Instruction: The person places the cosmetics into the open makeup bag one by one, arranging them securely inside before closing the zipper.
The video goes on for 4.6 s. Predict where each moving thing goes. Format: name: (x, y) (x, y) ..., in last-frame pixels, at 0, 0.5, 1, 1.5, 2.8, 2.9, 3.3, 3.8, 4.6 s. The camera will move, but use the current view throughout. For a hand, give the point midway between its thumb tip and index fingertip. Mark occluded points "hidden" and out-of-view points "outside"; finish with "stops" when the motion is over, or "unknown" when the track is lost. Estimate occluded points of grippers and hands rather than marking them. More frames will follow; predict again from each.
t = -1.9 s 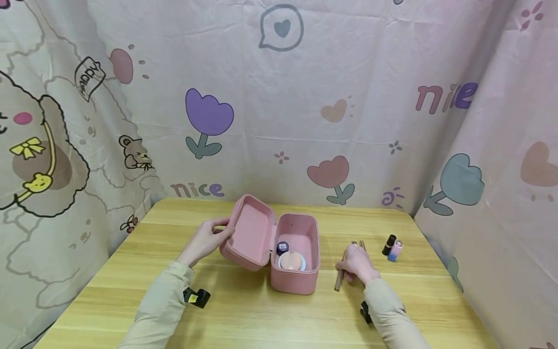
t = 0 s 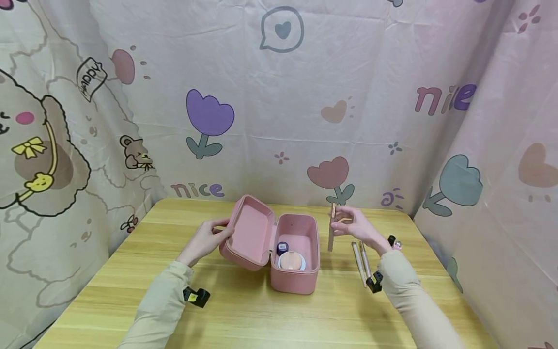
brown eyebrow pencil: (331, 228) (316, 215) (302, 222) (301, 241) (296, 251) stops
right hand: (327, 222) (309, 209) (296, 220) (295, 233) (296, 223) (297, 222) (305, 222) (326, 226) (358, 245)

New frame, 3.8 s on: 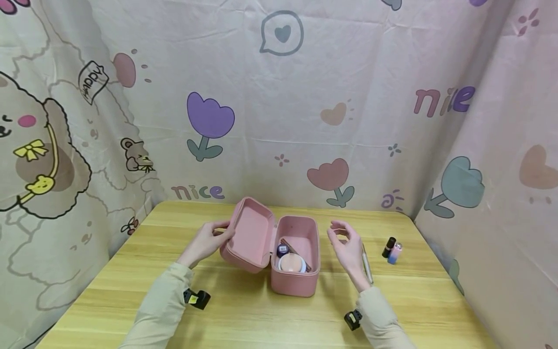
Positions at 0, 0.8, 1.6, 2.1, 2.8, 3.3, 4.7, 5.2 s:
white makeup brush: (359, 263) (359, 263) (359, 263) (361, 267) (361, 267) (358, 262) (306, 230) (305, 242)
right hand: (326, 227) (358, 247) (358, 259) (356, 259) (354, 259) (353, 256) (300, 225) (297, 239)

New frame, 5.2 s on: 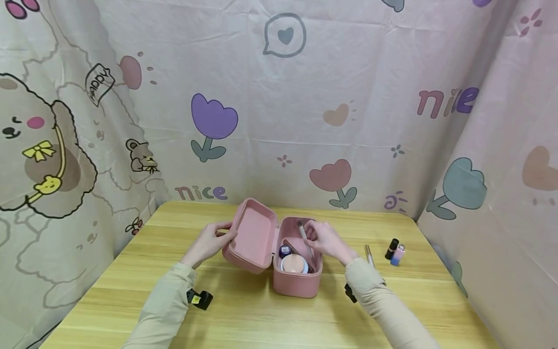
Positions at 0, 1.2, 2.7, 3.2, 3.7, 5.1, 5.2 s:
white makeup brush: (307, 242) (300, 253) stops
pale makeup pen with gold cap: (370, 257) (370, 257) (370, 257) (374, 268) (374, 267) (351, 241) (349, 235)
right hand: (300, 240) (307, 235) (365, 257) (363, 255) (364, 260) (347, 230) (345, 225)

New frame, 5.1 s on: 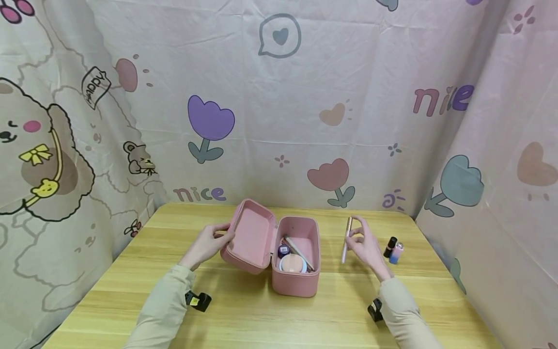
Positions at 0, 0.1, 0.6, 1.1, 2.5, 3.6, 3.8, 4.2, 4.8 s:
pale makeup pen with gold cap: (347, 239) (344, 234) (326, 220) (308, 236) (300, 249) stops
right hand: (345, 229) (343, 224) (324, 209) (302, 225) (309, 231) (388, 240) (400, 245) (401, 247) (397, 248)

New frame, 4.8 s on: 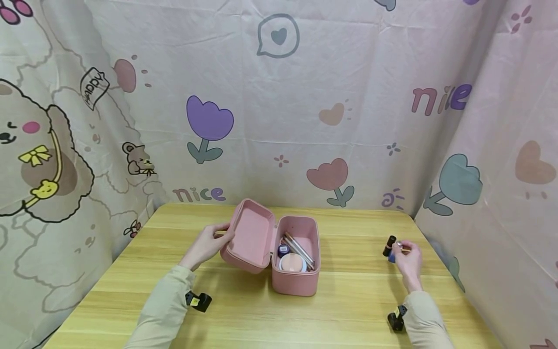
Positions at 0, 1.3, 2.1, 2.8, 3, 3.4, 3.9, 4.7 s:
pink and blue cosmetic tube: (395, 252) (355, 219) (308, 220) (302, 235) stops
right hand: (396, 247) (353, 217) (304, 214) (296, 228) (295, 229) (295, 229) (296, 228) (325, 222)

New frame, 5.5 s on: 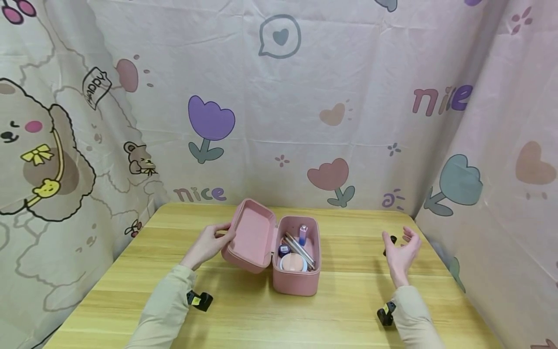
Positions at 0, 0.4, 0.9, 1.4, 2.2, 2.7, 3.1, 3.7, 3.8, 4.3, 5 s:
black lipstick: (390, 245) (390, 245) (390, 245) (389, 247) (385, 243) (373, 235) (362, 228) (337, 223) (331, 223) (318, 228) (312, 239)
right hand: (392, 232) (390, 234) (389, 235) (387, 240) (385, 239) (375, 231) (363, 223) (337, 218) (331, 218) (315, 223) (305, 234)

